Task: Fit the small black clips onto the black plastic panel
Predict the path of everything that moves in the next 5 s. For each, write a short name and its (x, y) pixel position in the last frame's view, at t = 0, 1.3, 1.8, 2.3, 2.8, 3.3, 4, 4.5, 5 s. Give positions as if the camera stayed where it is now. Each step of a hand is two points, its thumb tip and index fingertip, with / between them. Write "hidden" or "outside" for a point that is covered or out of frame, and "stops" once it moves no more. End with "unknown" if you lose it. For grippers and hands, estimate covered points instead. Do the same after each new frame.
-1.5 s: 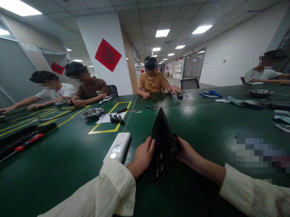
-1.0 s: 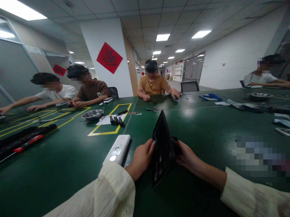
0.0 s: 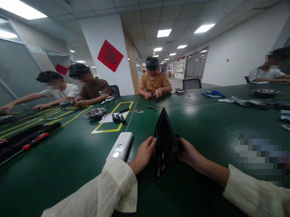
left hand: (157, 139)/(157, 147) (158, 144)/(158, 146) (158, 144)/(159, 149) (158, 144)/(157, 147) (158, 143)/(156, 149) (158, 143)/(157, 150) (158, 144)/(156, 145) (158, 144)/(159, 147) (158, 143)/(157, 154)

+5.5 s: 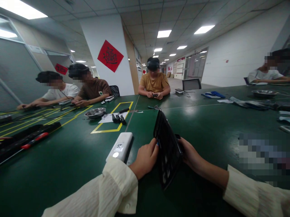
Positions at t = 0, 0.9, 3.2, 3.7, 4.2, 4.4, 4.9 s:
black plastic panel: (168, 149) (168, 148) (162, 146) (162, 151) (161, 148) (161, 148) (155, 153)
right hand: (176, 139)/(173, 143) (176, 139)/(172, 142) (173, 141)/(171, 137) (174, 138)/(176, 128) (168, 135)/(171, 124) (166, 133)/(169, 122) (158, 152)/(162, 128)

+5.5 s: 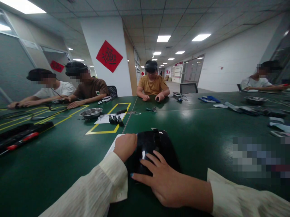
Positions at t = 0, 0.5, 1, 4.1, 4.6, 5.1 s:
black plastic panel: (156, 156) (157, 154) (157, 154) hidden hidden (224, 120)
left hand: (137, 136)/(133, 142) (136, 138)/(133, 144) (134, 141)/(133, 146) (139, 146)/(136, 149) (137, 147)/(136, 149) (147, 147)/(144, 151)
right hand: (149, 191)/(133, 176) (137, 199)/(132, 182) (143, 185)/(132, 178) unknown

